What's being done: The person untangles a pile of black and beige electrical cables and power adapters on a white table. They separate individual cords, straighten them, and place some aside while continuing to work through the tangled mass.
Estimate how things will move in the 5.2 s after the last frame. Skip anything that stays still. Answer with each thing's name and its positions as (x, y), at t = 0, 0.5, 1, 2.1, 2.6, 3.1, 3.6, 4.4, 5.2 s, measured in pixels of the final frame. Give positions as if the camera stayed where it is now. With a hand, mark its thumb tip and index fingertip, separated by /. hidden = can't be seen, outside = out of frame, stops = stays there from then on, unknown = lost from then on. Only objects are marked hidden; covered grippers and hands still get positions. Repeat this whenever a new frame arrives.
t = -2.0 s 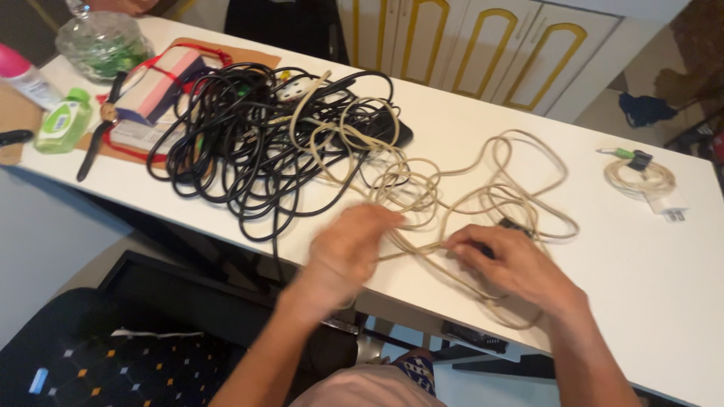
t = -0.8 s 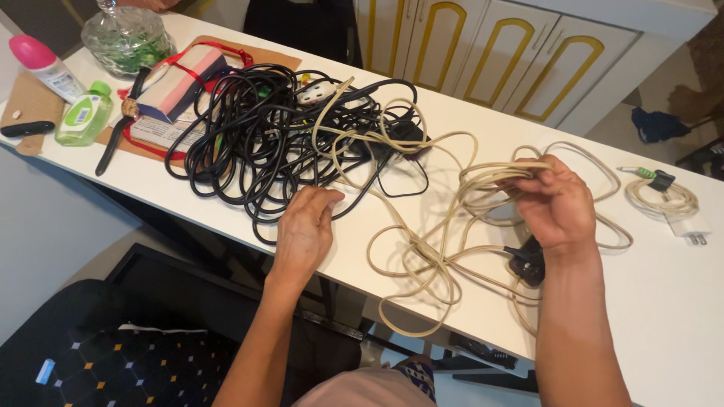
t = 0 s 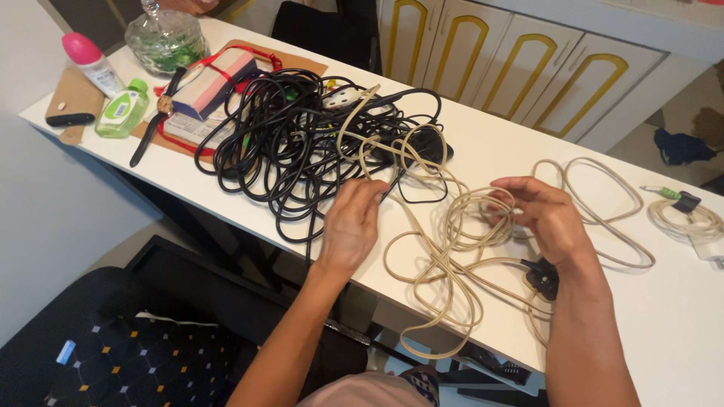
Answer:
tangled beige extension cord: (469, 226) (472, 240) (470, 231) (473, 228) (468, 246) (470, 229) (478, 224) (488, 214) (497, 218)
left hand: (375, 196)/(385, 184) (383, 198)/(380, 164) (373, 195)/(340, 146) (376, 194)/(383, 181) (376, 196)/(384, 185) (367, 189)/(369, 184) (368, 189)/(371, 181) (371, 190)/(376, 182) (380, 192)/(390, 186)
right hand: (515, 205)/(499, 187) (440, 189)/(465, 155) (445, 170)/(452, 171) (498, 181)/(515, 161) (409, 196)/(415, 172) (475, 180)/(465, 176) (561, 172)/(558, 161) (599, 169)/(606, 169) (612, 168)/(620, 176)

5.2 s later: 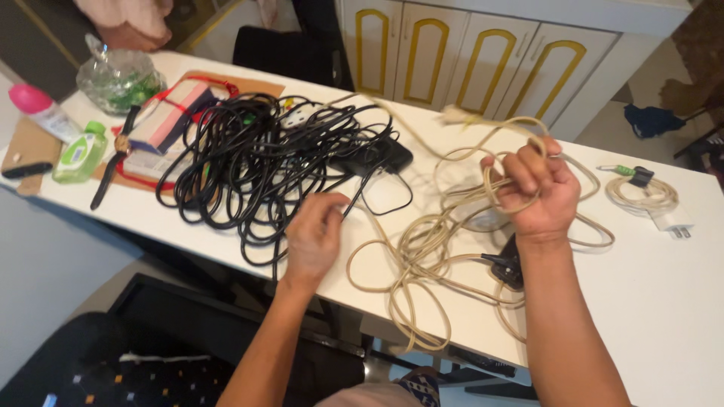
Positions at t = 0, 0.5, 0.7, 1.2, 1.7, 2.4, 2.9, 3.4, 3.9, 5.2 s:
tangled beige extension cord: (452, 215) (451, 216) (452, 222) (449, 222) (436, 213) (447, 209) (454, 214) (464, 215) (456, 219) (464, 220)
left hand: (335, 206)/(344, 198) (437, 142)/(441, 128) (469, 129)/(475, 114) (473, 160)/(472, 142) (400, 89)/(408, 82) (454, 133)/(478, 107) (471, 158)/(484, 133) (461, 161)/(471, 156) (466, 161)/(476, 159) (411, 100)/(409, 91)
right hand: (550, 153)/(558, 159) (543, 164)/(548, 159) (540, 164)/(543, 157) (503, 169)/(494, 159) (501, 153)/(466, 139) (544, 143)/(514, 124) (522, 150)/(507, 135) (539, 147)/(509, 137) (505, 158)/(476, 151) (620, 140)/(606, 123)

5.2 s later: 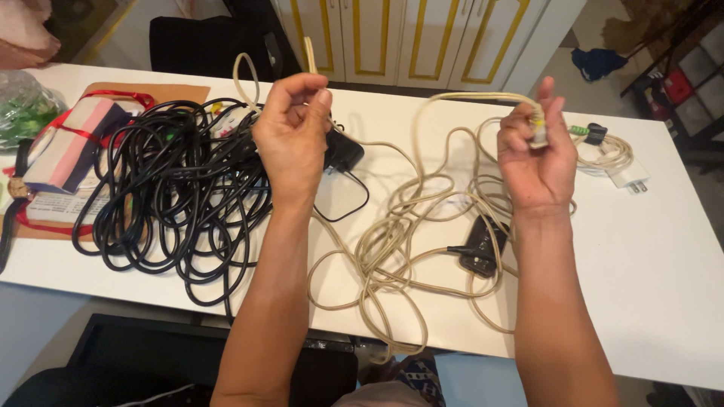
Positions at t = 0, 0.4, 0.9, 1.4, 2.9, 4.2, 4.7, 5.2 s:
tangled beige extension cord: (413, 215) (405, 217) (402, 222) (393, 216) (391, 203) (399, 196) (394, 201) (392, 198)
left hand: (330, 94)/(325, 83) (402, 147)/(405, 137) (396, 139)/(412, 144) (222, 77)/(240, 64) (218, 75)/(262, 58) (317, 100)/(315, 95) (394, 144)/(398, 133) (411, 167)/(401, 134)
right hand: (562, 101)/(546, 84) (511, 113)/(491, 99) (457, 130)/(438, 110) (426, 151)/(427, 163) (419, 178)/(398, 151) (411, 173)/(403, 141) (422, 160)/(401, 137) (438, 154)/(391, 135)

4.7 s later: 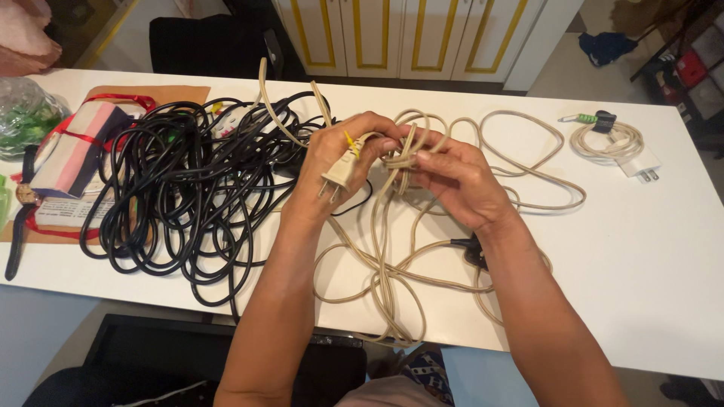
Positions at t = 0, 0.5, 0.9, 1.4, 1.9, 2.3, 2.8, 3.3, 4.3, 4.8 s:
tangled beige extension cord: (396, 198) (393, 195) (392, 190) (395, 190) (392, 190) (393, 191) (397, 191) (394, 196) (408, 193) (415, 192)
left hand: (393, 140)/(398, 128) (412, 163)/(401, 129) (387, 147)/(383, 122) (378, 137)/(375, 116) (401, 152)/(390, 120) (389, 157)/(379, 109) (387, 149)/(383, 128) (410, 170)/(408, 142) (411, 148)/(390, 119) (367, 120)/(390, 129)
right hand: (423, 155)/(402, 132) (439, 148)/(391, 130) (450, 143)/(430, 130) (437, 144)/(419, 137) (401, 166)/(399, 161) (410, 158)/(410, 161) (433, 151)/(432, 155) (407, 169)/(406, 153) (416, 157)/(411, 116) (425, 148)/(433, 100)

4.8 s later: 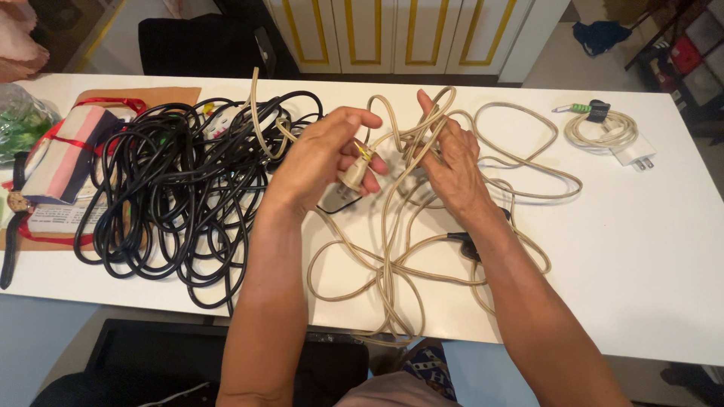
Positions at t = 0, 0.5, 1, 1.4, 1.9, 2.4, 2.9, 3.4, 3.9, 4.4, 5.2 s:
tangled beige extension cord: (405, 187) (408, 187) (402, 187) (404, 194) (398, 189) (395, 190) (402, 185) (399, 188) (402, 193) (402, 193) (402, 202)
left hand: (354, 115)/(378, 123) (362, 144)/(364, 114) (376, 149)/(393, 125) (419, 179)/(403, 129) (397, 144)/(393, 119) (376, 115)/(375, 119) (370, 122)/(366, 126) (355, 117)/(356, 122) (368, 138)/(361, 109) (377, 138)/(386, 115) (403, 173)/(398, 141)
right hand: (415, 141)/(421, 93) (407, 147)/(417, 101) (398, 170)/(395, 148) (418, 152)/(403, 148) (410, 148)/(402, 150) (407, 144)/(397, 126) (429, 123)/(413, 114) (492, 97)/(464, 85) (448, 120)/(418, 121) (438, 128)/(413, 122) (423, 150)/(387, 132)

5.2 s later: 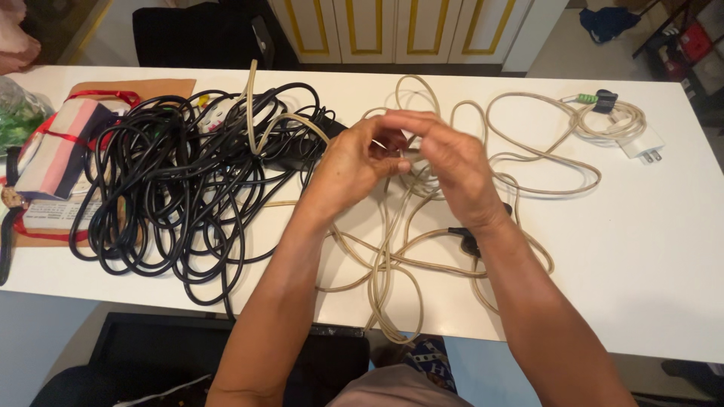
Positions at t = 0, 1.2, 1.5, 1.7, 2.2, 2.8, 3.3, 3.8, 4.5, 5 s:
tangled beige extension cord: (405, 198) (407, 191) (401, 183) (400, 184) (400, 204) (402, 208) (427, 207) (411, 207) (393, 202) (400, 193)
left hand: (407, 168)/(401, 134) (393, 152)/(392, 145) (368, 126)/(369, 118) (339, 108)/(341, 105) (301, 101)/(291, 108) (323, 126)/(310, 113) (418, 214)/(408, 198) (406, 197)/(395, 198) (345, 98)/(339, 100) (377, 123)/(392, 126)
right hand: (427, 144)/(389, 125) (418, 149)/(412, 126) (438, 123)/(434, 107) (460, 106)/(460, 88) (497, 89)/(498, 76) (491, 100)/(493, 75) (534, 86)/(549, 66) (557, 77)/(572, 57) (390, 184)/(385, 178) (414, 153)/(404, 148)

